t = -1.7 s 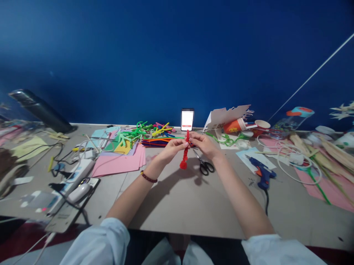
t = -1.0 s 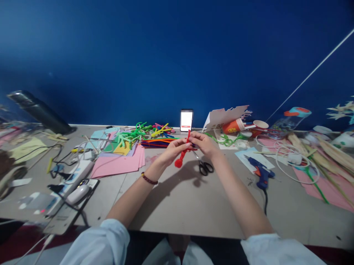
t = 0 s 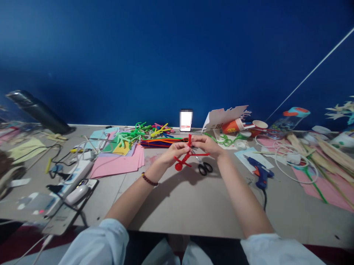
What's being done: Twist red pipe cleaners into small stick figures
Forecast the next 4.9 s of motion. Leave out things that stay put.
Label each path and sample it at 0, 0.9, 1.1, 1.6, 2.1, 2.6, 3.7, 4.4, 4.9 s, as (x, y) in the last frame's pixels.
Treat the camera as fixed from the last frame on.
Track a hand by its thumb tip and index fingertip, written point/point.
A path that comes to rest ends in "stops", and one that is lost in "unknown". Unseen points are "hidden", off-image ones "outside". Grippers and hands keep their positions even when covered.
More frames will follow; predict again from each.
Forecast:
red pipe cleaner stick figure: (186, 155) (184, 145) (183, 144) (184, 147) (186, 155) (185, 148) (184, 153) (186, 147) (181, 149)
left hand: (190, 149)/(189, 152) (181, 135)/(182, 137) (185, 140)/(184, 140) (188, 142)/(187, 147) (189, 148)/(188, 154) (188, 142)/(185, 142) (187, 147)/(185, 150) (185, 144)/(184, 144) (184, 142)/(184, 147)
right hand: (191, 144)/(189, 147) (191, 135)/(190, 137) (189, 135)/(187, 137) (188, 138)/(187, 139) (187, 143)/(182, 144) (186, 138)/(185, 141) (186, 142)/(186, 145) (186, 139)/(187, 140) (184, 138)/(185, 139)

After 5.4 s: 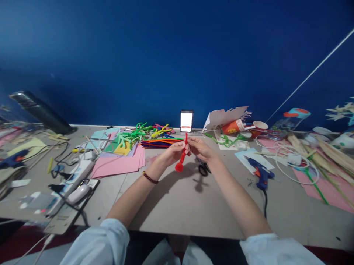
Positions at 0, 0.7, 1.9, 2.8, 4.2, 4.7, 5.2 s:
left hand: (187, 146)/(187, 151) (188, 142)/(187, 144) (188, 142)/(190, 145) (186, 142)/(186, 145) (184, 144)/(184, 142) (187, 141)/(187, 147) (189, 143)/(190, 149)
right hand: (187, 140)/(187, 145) (189, 140)/(187, 141) (190, 138)/(189, 140) (187, 138)/(186, 138) (189, 138)/(188, 141) (188, 136)/(186, 138) (190, 138)/(186, 142)

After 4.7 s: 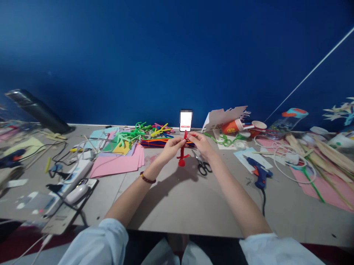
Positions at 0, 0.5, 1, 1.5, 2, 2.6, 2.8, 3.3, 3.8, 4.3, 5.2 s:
red pipe cleaner stick figure: (183, 150) (185, 153) (187, 152) (182, 146) (188, 157) (184, 149) (183, 148) (184, 155) (185, 148) (184, 148) (180, 149)
left hand: (187, 140)/(187, 146) (188, 143)/(189, 149) (190, 143)/(190, 146) (187, 141)/(188, 143) (190, 149)/(190, 153) (186, 143)/(187, 143) (185, 141)/(187, 143) (189, 145)/(189, 151) (178, 134)/(188, 140) (186, 143)/(185, 141) (187, 141)/(188, 144)
right hand: (187, 135)/(186, 137) (189, 138)/(186, 142) (189, 138)/(188, 140) (187, 137)/(186, 139) (191, 145)/(188, 147) (186, 138)/(188, 140) (186, 138)/(187, 139) (189, 142)/(188, 144) (189, 136)/(190, 138) (188, 136)/(189, 140) (188, 138)/(187, 139)

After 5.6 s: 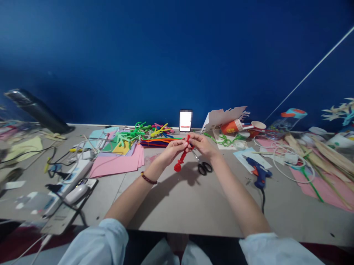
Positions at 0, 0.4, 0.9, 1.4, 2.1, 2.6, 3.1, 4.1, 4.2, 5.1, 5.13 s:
red pipe cleaner stick figure: (184, 154) (181, 150) (184, 153) (185, 153) (183, 152) (183, 159) (184, 148) (186, 160) (188, 160) (185, 154) (185, 155)
left hand: (189, 143)/(189, 148) (186, 143)/(186, 144) (190, 145)/(189, 150) (189, 144)/(190, 149) (187, 141)/(187, 145) (187, 146)/(186, 152) (170, 132)/(175, 136) (191, 148)/(190, 156) (190, 148)/(192, 154) (188, 143)/(189, 149) (188, 143)/(189, 150)

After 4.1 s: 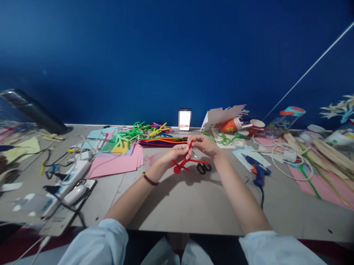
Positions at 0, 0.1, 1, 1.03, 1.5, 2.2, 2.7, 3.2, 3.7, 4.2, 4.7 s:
red pipe cleaner stick figure: (185, 159) (187, 160) (184, 154) (184, 154) (182, 151) (182, 145) (182, 157) (179, 149) (180, 149) (184, 157) (186, 146)
left hand: (190, 148)/(189, 155) (189, 147)/(191, 154) (187, 142)/(188, 148) (187, 142)/(188, 149) (180, 134)/(187, 142) (181, 141)/(181, 145) (187, 145)/(187, 152) (186, 142)/(185, 141) (183, 140)/(185, 141) (184, 143)/(186, 148) (183, 138)/(182, 137)
right hand: (191, 144)/(190, 144) (190, 143)/(191, 144) (187, 140)/(186, 141) (187, 140)/(186, 141) (187, 137)/(188, 139) (182, 137)/(184, 140) (186, 140)/(186, 142) (186, 135)/(188, 138) (183, 136)/(185, 138) (185, 137)/(184, 139) (190, 133)/(191, 137)

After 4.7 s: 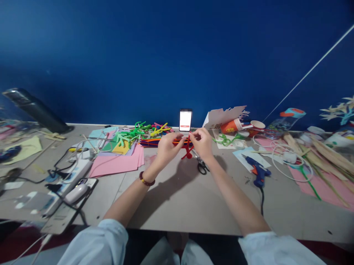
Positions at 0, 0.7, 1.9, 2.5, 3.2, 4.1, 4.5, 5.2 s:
red pipe cleaner stick figure: (187, 146) (184, 152) (183, 144) (183, 154) (181, 148) (180, 152) (181, 146) (183, 143)
left hand: (184, 138)/(183, 137) (187, 141)/(186, 144) (185, 141)/(186, 141) (188, 142)/(188, 145) (187, 140)/(189, 140) (185, 140)/(188, 138) stops

